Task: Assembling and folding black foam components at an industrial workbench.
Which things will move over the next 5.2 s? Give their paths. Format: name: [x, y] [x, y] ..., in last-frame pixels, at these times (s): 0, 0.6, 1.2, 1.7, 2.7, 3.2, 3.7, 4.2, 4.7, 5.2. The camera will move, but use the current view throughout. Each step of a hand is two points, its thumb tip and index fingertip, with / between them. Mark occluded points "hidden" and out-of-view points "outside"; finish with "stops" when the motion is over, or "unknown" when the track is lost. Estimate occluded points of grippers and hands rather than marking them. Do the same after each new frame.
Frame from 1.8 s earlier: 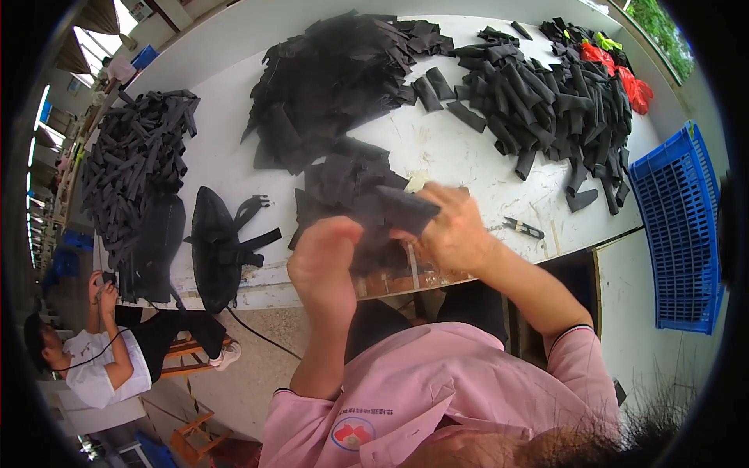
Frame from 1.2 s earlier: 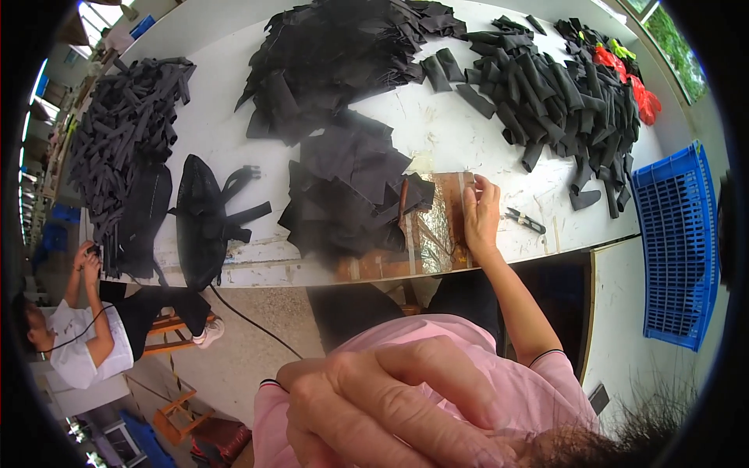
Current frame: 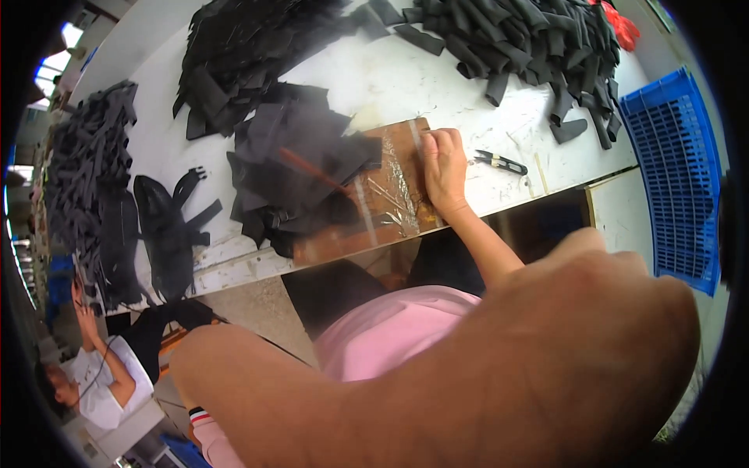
black fabric sleeve: hidden hidden hidden hidden [334, 220] [358, 218] [359, 242] [349, 242] [352, 233] [358, 229]
left hand: outside [254, 105]/[257, 105] [289, 148]/[287, 139] [301, 137]/[291, 138] [329, 251]/[332, 227] [333, 251]/[339, 250] [355, 244]/[351, 243] [337, 254]/[324, 228] [342, 240]/[332, 216] [358, 236]/[354, 206]
right hand: [428, 137]/[428, 136] [424, 138]/[425, 137] [428, 144]/[431, 141] [426, 147]/[427, 144] [335, 229]/[329, 223] [358, 227]/[375, 227] [357, 261]/[361, 239] [360, 237]/[361, 229] [356, 219]/[365, 232] [366, 219]/[375, 221]

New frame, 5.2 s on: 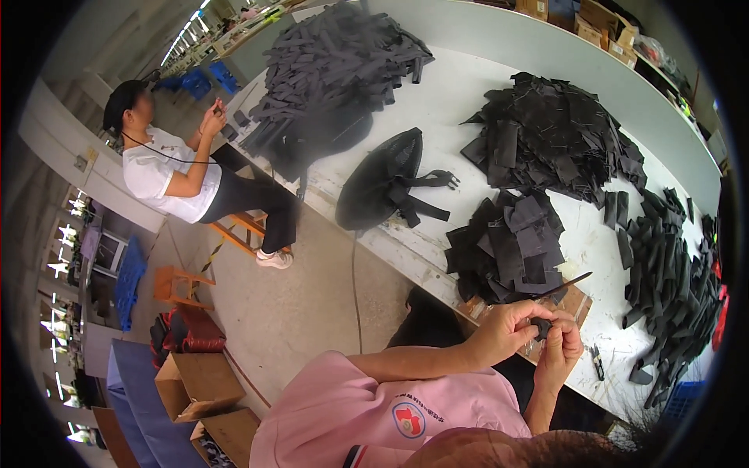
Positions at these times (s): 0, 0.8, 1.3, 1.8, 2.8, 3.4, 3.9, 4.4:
black fabric sleeve: [540, 328] [533, 366] [612, 261] [610, 257] [583, 282] [566, 290] [557, 286] [551, 277]
left hand: [532, 330]/[549, 315] [511, 370]/[539, 363] [595, 254]/[602, 250] [595, 246]/[599, 242] [571, 271]/[574, 267] [554, 284]/[562, 277] [561, 284]/[572, 266] [551, 276]/[559, 263]
right hand: [555, 328]/[549, 332] [545, 346]/[536, 352] [614, 269]/[608, 269] [614, 259]/[607, 266] [588, 276]/[582, 277] [563, 279]/[561, 287] [563, 283]/[556, 292] [545, 289]/[558, 300]

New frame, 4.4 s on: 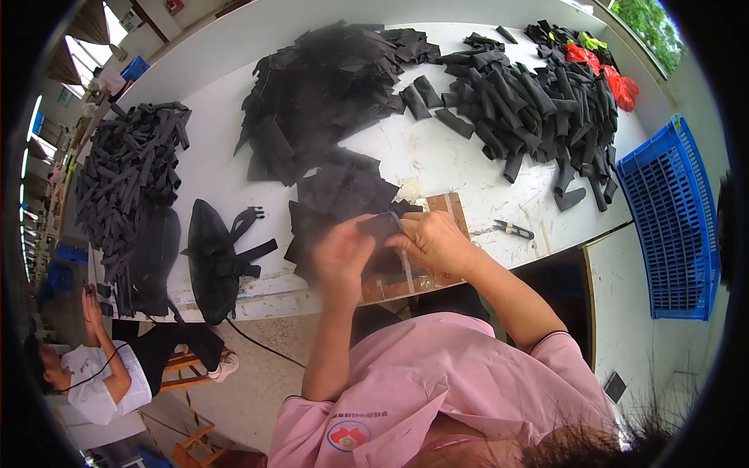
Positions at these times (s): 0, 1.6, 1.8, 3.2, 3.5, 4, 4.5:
black fabric sleeve: [380, 227] hidden [473, 161] stops
left hand: [372, 233]/[370, 216] [325, 235]/[315, 243] [326, 233]/[319, 238] [404, 289]/[401, 280] [405, 291]/[402, 283] [403, 290]/[401, 282] [391, 284]/[390, 281]
right hand: [384, 242]/[409, 236] [443, 203]/[424, 232] [429, 240]/[418, 267] [419, 261]/[413, 268] [415, 265]/[411, 272] stops

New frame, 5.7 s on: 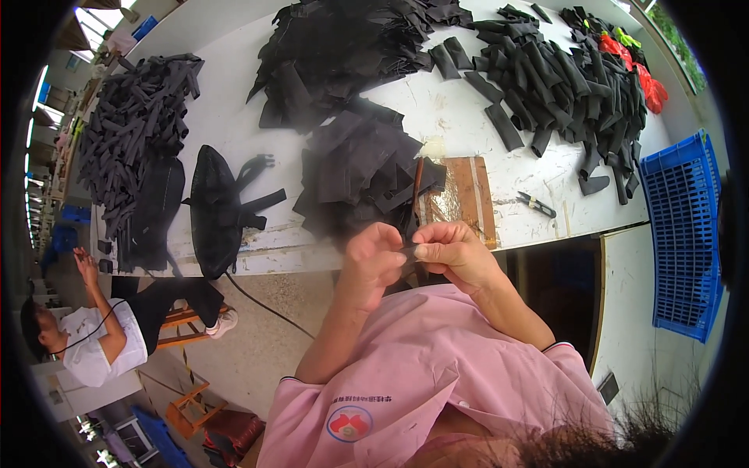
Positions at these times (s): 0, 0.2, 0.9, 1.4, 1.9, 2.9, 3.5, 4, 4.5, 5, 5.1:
black fabric sleeve: [410, 253] [403, 249] [422, 241] [418, 234] [412, 170] [392, 164] [402, 186] [393, 172] [424, 177] [397, 179] [399, 187]
left hand: [402, 256]/[396, 235] [392, 244]/[390, 232] [418, 249]/[414, 227] [411, 237]/[405, 225] [386, 149]/[407, 141] [372, 159]/[377, 154] [398, 190]/[393, 173] [373, 174]/[376, 166] [433, 183]/[430, 171] [360, 161]/[369, 151] [350, 165]/[359, 156]
right hand: [415, 247]/[416, 245] [415, 241]/[417, 250] [430, 229]/[427, 236] [419, 225]/[429, 224] [422, 139]/[426, 168] [399, 150]/[410, 175] [401, 170]/[406, 188] [412, 187]/[433, 174] [420, 191]/[431, 193] [411, 193]/[431, 188] [406, 196]/[427, 191]

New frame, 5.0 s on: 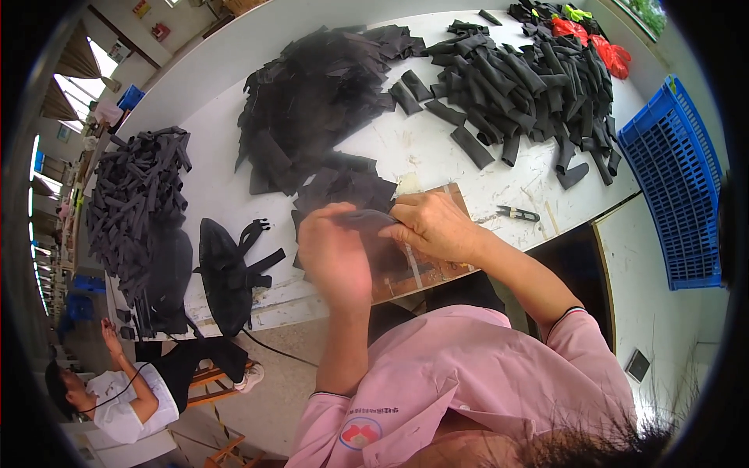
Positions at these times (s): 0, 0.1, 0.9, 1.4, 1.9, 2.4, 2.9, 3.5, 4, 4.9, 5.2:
black fabric sleeve: [369, 228] [372, 234] [486, 42] hidden hidden hidden hidden hidden hidden hidden hidden
black fabric sleeve: hidden hidden hidden hidden hidden hidden hidden [409, 301] [394, 279] [397, 265] [400, 294]
left hand: [331, 221]/[337, 211] [324, 226]/[331, 216] [336, 156]/[328, 163] [341, 170]/[333, 169] [323, 156]/[321, 165] [314, 242]/[313, 242] [316, 245]/[318, 242] [373, 289]/[385, 281] [388, 290]/[384, 285] [380, 289]/[370, 273] [395, 310]/[385, 273]
right hand: [386, 236]/[405, 228] [382, 240]/[402, 231] [474, 72]/[428, 100] [461, 215]/[444, 244] [439, 244]/[430, 269] [432, 258]/[428, 281] [418, 274]/[420, 279] [405, 290]/[406, 285] [398, 288]/[403, 266] [394, 275]/[400, 285] [406, 293]/[410, 296]

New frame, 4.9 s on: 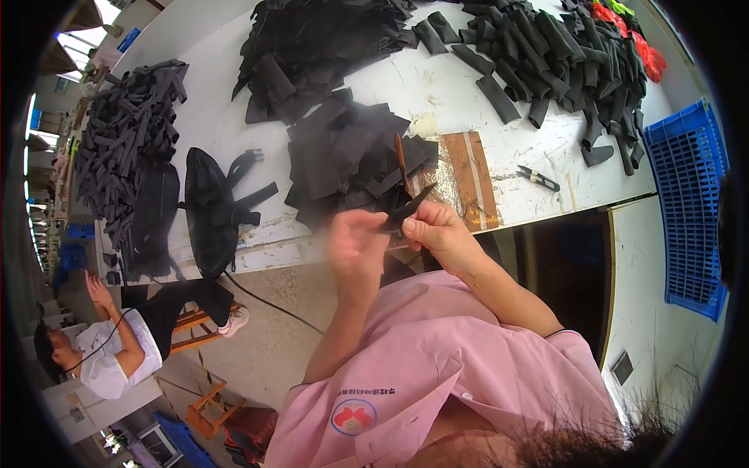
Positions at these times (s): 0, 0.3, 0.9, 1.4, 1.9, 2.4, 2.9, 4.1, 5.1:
black fabric sleeve: [406, 211] [409, 244] [404, 228] [388, 189] [419, 165] [386, 168] [391, 167] [386, 173] hidden
left hand: [383, 236]/[373, 216] [401, 263]/[393, 217] [387, 229]/[368, 206] [347, 188]/[377, 150] [380, 171]/[388, 141] [364, 168]/[382, 146] [380, 160]/[376, 149] [343, 153]/[355, 142] [300, 183]/[295, 183]
right hand: [402, 222]/[407, 234] [417, 244]/[420, 248] [411, 218]/[414, 230] [410, 163]/[414, 178] [405, 139]/[410, 157] [397, 149]/[408, 169] [405, 182]/[415, 159] [394, 187]/[419, 180] [403, 217]/[402, 232]

